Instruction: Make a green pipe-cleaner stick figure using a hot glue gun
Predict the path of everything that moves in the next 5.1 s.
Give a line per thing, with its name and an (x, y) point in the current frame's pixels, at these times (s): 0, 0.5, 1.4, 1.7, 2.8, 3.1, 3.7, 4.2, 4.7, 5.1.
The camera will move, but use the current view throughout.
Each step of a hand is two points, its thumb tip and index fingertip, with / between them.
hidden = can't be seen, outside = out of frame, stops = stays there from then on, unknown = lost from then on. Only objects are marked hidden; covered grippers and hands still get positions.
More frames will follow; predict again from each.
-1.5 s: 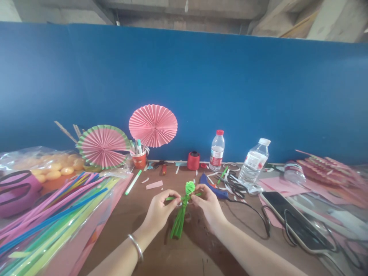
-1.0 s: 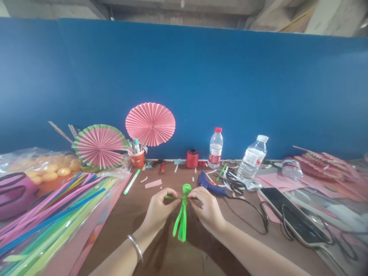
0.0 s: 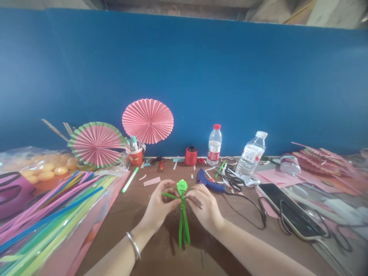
left hand: (181, 200)/(174, 184) (179, 197)/(172, 184) (177, 194)/(171, 184) (176, 194)/(171, 184) (178, 196)/(173, 186) (177, 195)/(173, 186) (178, 198)/(178, 196) (173, 198)/(176, 206) (181, 201)/(182, 200) (180, 205)/(179, 204)
right hand: (189, 198)/(186, 199) (189, 201)/(188, 205) (186, 196)/(187, 198) (184, 205)/(185, 202) (186, 195)/(190, 197) unknown

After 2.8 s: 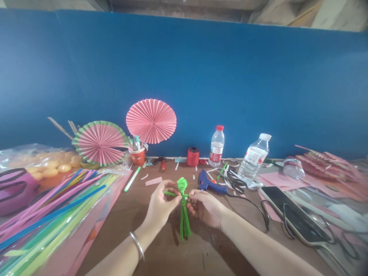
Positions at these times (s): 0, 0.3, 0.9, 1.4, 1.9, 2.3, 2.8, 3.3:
left hand: (180, 196)/(175, 186) (180, 195)/(175, 186) (180, 198)/(180, 197) (175, 198)/(178, 206) (184, 201)/(184, 201) (183, 206)/(182, 204) (183, 202)/(181, 203) (183, 202)/(182, 203)

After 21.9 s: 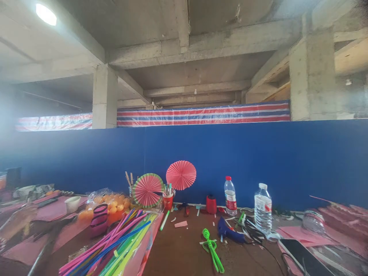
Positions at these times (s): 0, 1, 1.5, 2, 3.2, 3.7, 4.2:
bunch of multicolored pipe cleaners: (110, 242) (110, 242) (110, 242) (110, 242) (128, 229) (129, 231) (130, 232)

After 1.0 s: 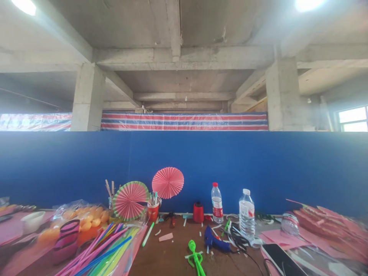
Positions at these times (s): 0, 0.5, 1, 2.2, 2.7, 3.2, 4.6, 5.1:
bunch of multicolored pipe cleaners: (99, 250) (99, 250) (99, 250) (102, 249) (103, 251) (105, 252) (109, 258) (118, 254)

